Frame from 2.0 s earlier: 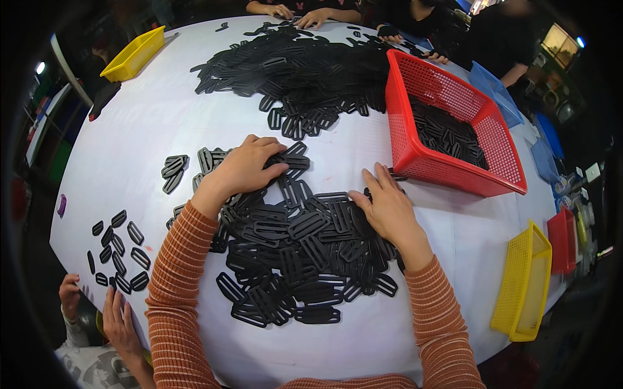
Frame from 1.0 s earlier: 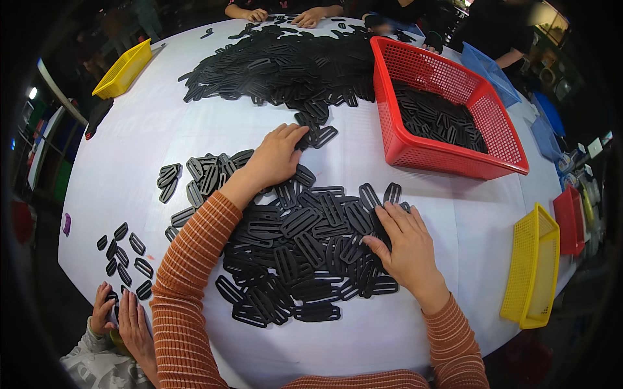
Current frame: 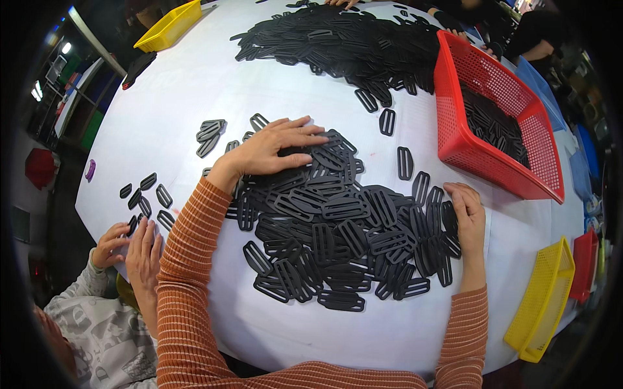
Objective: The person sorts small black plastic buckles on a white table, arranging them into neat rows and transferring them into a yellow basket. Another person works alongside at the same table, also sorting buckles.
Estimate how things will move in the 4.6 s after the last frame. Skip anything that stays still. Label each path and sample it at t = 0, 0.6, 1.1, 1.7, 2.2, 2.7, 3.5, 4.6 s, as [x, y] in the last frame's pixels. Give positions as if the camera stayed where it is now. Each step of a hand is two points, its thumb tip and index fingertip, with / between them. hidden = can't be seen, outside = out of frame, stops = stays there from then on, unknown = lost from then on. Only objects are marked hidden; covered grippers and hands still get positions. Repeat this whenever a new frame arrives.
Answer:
yellow plastic basket: [541, 300] [541, 300] [541, 300] [541, 300] [538, 265] outside [374, 372] outside
left hand: [309, 160]/[322, 138] [389, 101]/[352, 88] [388, 138]/[391, 128] [409, 225]/[414, 222] [424, 313]/[437, 304] outside [321, 380]/[322, 359] [299, 363]/[304, 353]
right hand: [452, 194]/[446, 189] [443, 196]/[441, 189] [431, 189]/[429, 183] [517, 308]/[523, 297] [536, 319]/[536, 320] outside/[488, 376] [430, 372]/[437, 361] [461, 373]/[480, 365]

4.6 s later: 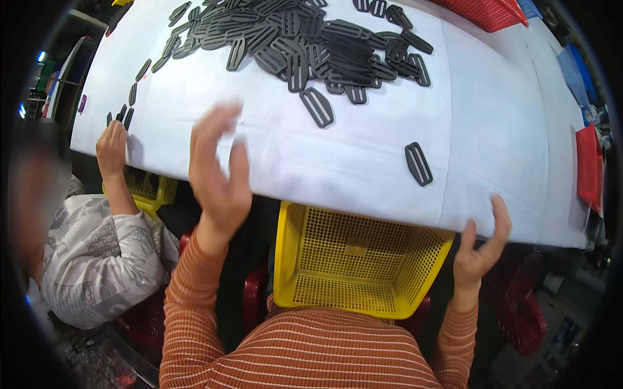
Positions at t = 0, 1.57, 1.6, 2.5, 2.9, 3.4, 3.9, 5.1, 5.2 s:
black plastic buckle: hidden hidden hidden [372, 168] [369, 194] [362, 192] stops
black plastic buckle: hidden hidden hidden [362, 137] [362, 137] [368, 137] [378, 162] stops
black plastic buckle: hidden hidden hidden [327, 110] [327, 110] [327, 110] [335, 116] [380, 147] [380, 147]
left hand: [230, 143]/[227, 105] [404, 103]/[420, 78] [387, 100]/[405, 75] [339, 171]/[361, 152] [346, 200]/[358, 184] [343, 150]/[355, 132] [327, 142]/[336, 117] [390, 83]/[383, 70] [387, 81]/[381, 68]
right hand: [473, 220]/[496, 200] [446, 166]/[468, 139] [450, 166]/[469, 141] [417, 185]/[420, 165] [453, 199]/[457, 182] [451, 179]/[453, 164] [455, 147]/[457, 138] [433, 123]/[433, 114] [453, 117]/[451, 105]

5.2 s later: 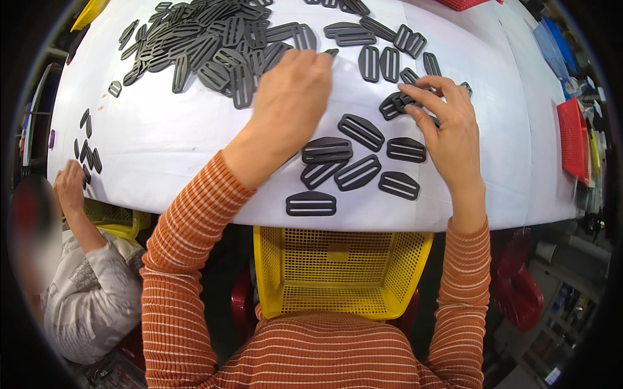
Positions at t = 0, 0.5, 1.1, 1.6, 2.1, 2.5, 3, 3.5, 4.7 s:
black plastic buckle: [311, 204] [311, 204] [311, 204] [311, 204] [311, 204] [311, 204] [311, 204] [314, 205] [317, 216]
black plastic buckle: [357, 172] [357, 172] [357, 172] [357, 172] [357, 172] [357, 172] [357, 172] [353, 188] [359, 204]
black plastic buckle: [327, 150] [327, 150] [327, 150] [327, 150] [327, 150] [283, 156] [259, 151] stops
black plastic buckle: hidden [390, 101] [359, 136] stops
black plastic buckle: hidden [419, 84] [419, 84] [420, 90] [423, 99] [426, 106] [428, 114] stops
black plastic buckle: [369, 63] [369, 63] [367, 60] [365, 90] [342, 95] [336, 96] stops
left hand: [330, 77]/[322, 63] [342, 118]/[352, 106] [371, 78]/[365, 61] [368, 106]/[360, 81] [327, 103]/[337, 91] [269, 156]/[284, 137] [258, 197]/[269, 182] [311, 208]/[322, 190] [261, 188]/[276, 167]
right hand: [410, 106]/[406, 92] [401, 110]/[401, 100] [438, 156]/[441, 143] [425, 97]/[426, 86] [379, 64]/[389, 61] [371, 140]/[366, 127] [381, 182]/[376, 163] [379, 207]/[376, 185] [378, 221]/[379, 209]

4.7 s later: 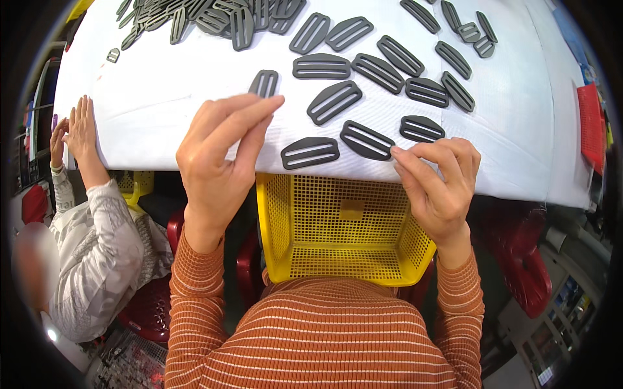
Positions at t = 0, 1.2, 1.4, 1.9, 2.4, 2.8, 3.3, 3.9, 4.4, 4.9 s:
black plastic buckle: [422, 128] [424, 115] [419, 135] stops
black plastic buckle: [334, 102] [333, 94] [342, 114] [334, 114] stops
black plastic buckle: [263, 86] [263, 86] [263, 86] [263, 86] [263, 86] [263, 86] [262, 86] [261, 86] [268, 119] [268, 119]
black plastic buckle: [321, 67] [321, 67] [321, 67] [321, 67] [321, 67] [321, 67] [321, 67] [321, 67] [302, 66] [309, 59]
black plastic buckle: [378, 73] [378, 73] [378, 73] [391, 69] [387, 101] stops
black plastic buckle: [458, 91] [458, 91] [458, 91] [448, 79] [449, 101] stops
black plastic buckle: [400, 55] [400, 55] [400, 55] [400, 55] [412, 60] [404, 67] stops
black plastic buckle: [453, 59] [453, 59] [453, 59] [453, 59] [450, 53] [461, 76] [462, 76] [463, 76] [463, 76] hidden
black plastic buckle: [420, 15] [420, 15] [420, 15] [420, 15] [420, 15] [420, 15] [421, 40] stops
black plastic buckle: [349, 33] [349, 33] [349, 33] [349, 33] [349, 33] [349, 33] [360, 28] [357, 47] stops
black plastic buckle: [310, 33] [310, 33] [310, 33] [310, 33] [310, 33] [310, 33] [313, 29] [318, 25] [327, 24] [327, 24]
left hand: [263, 125]/[280, 97] [322, 107]/[327, 82] [317, 118]/[325, 99] [368, 81]/[373, 68] [400, 62]/[403, 49] [304, 7]/outside [350, 36]/[349, 25] [264, 102]/[260, 75] [238, 101]/[241, 78] [252, 112]/[250, 83]
right hand: [397, 168]/[398, 152] [432, 136]/[433, 118] [436, 123]/[436, 106] [451, 94]/[453, 79] [457, 71]/[459, 59] [469, 74]/[469, 67] [431, 38]/[427, 43] [329, 28]/[322, 15] [313, 61]/[316, 54] [439, 52]/[439, 32]

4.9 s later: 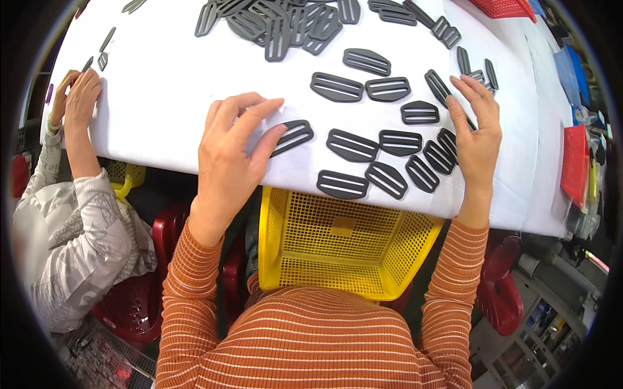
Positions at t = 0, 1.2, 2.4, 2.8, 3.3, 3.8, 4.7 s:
black plastic buckle: hidden hidden [352, 116] [352, 178] [356, 187] stops
black plastic buckle: hidden hidden hidden hidden [426, 171] [423, 178] [414, 202]
black plastic buckle: hidden hidden hidden hidden [355, 148] [356, 174] [356, 174]
left hand: [272, 127]/[278, 99] [353, 267]/[372, 207] [367, 257]/[386, 234] [333, 167]/[340, 156] [334, 180]/[345, 149] [325, 184]/[334, 170] [389, 115]/[398, 91]
right hand: [449, 99]/[453, 81] [371, 292]/[366, 257] [413, 157]/[423, 131] [399, 207]/[408, 195] [415, 212]/[420, 200] [414, 189]/[428, 178] [437, 154]/[445, 142]

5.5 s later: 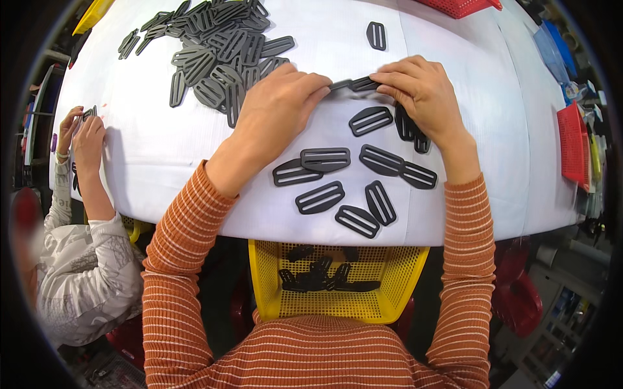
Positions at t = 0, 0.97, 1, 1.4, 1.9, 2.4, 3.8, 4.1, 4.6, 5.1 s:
black plastic buckle: [357, 221] [357, 221] [357, 221] [357, 221] [357, 221] [357, 221] [351, 213] [363, 205] stops
black plastic buckle: [381, 202] [381, 202] [381, 202] [381, 202] [381, 202] [381, 202] [381, 202] [381, 202] [390, 197] [394, 204]
black plastic buckle: [296, 172] [296, 172] [296, 172] [296, 172] [296, 172] [296, 172] [296, 172] [296, 172] [284, 169] [307, 180]
black plastic buckle: [325, 159] [325, 159] [325, 159] [325, 159] [325, 159] [328, 148] [326, 140] stops
black plastic buckle: [371, 121] [371, 119] [370, 119] [359, 117] stops
black plastic buckle: [364, 85] [377, 91] [377, 91] [377, 91] [377, 91] [379, 84] [387, 86] stops
left hand: [322, 95]/[324, 82] [356, 122]/[359, 109] [353, 120]/[356, 108] [338, 95]/[346, 82] [277, 104]/[287, 88] [313, 156]/[326, 140] [295, 212]/[301, 187] [308, 199]/[315, 180] [267, 182]/[274, 158] [315, 156]/[326, 136]
right hand: [384, 86]/[378, 73] [418, 130]/[424, 117] [421, 133]/[427, 120] [414, 140]/[425, 124] [417, 128]/[417, 132] [388, 86]/[391, 80] [368, 229]/[369, 212] [383, 215]/[387, 209] [395, 207]/[406, 191] [403, 203]/[410, 199]

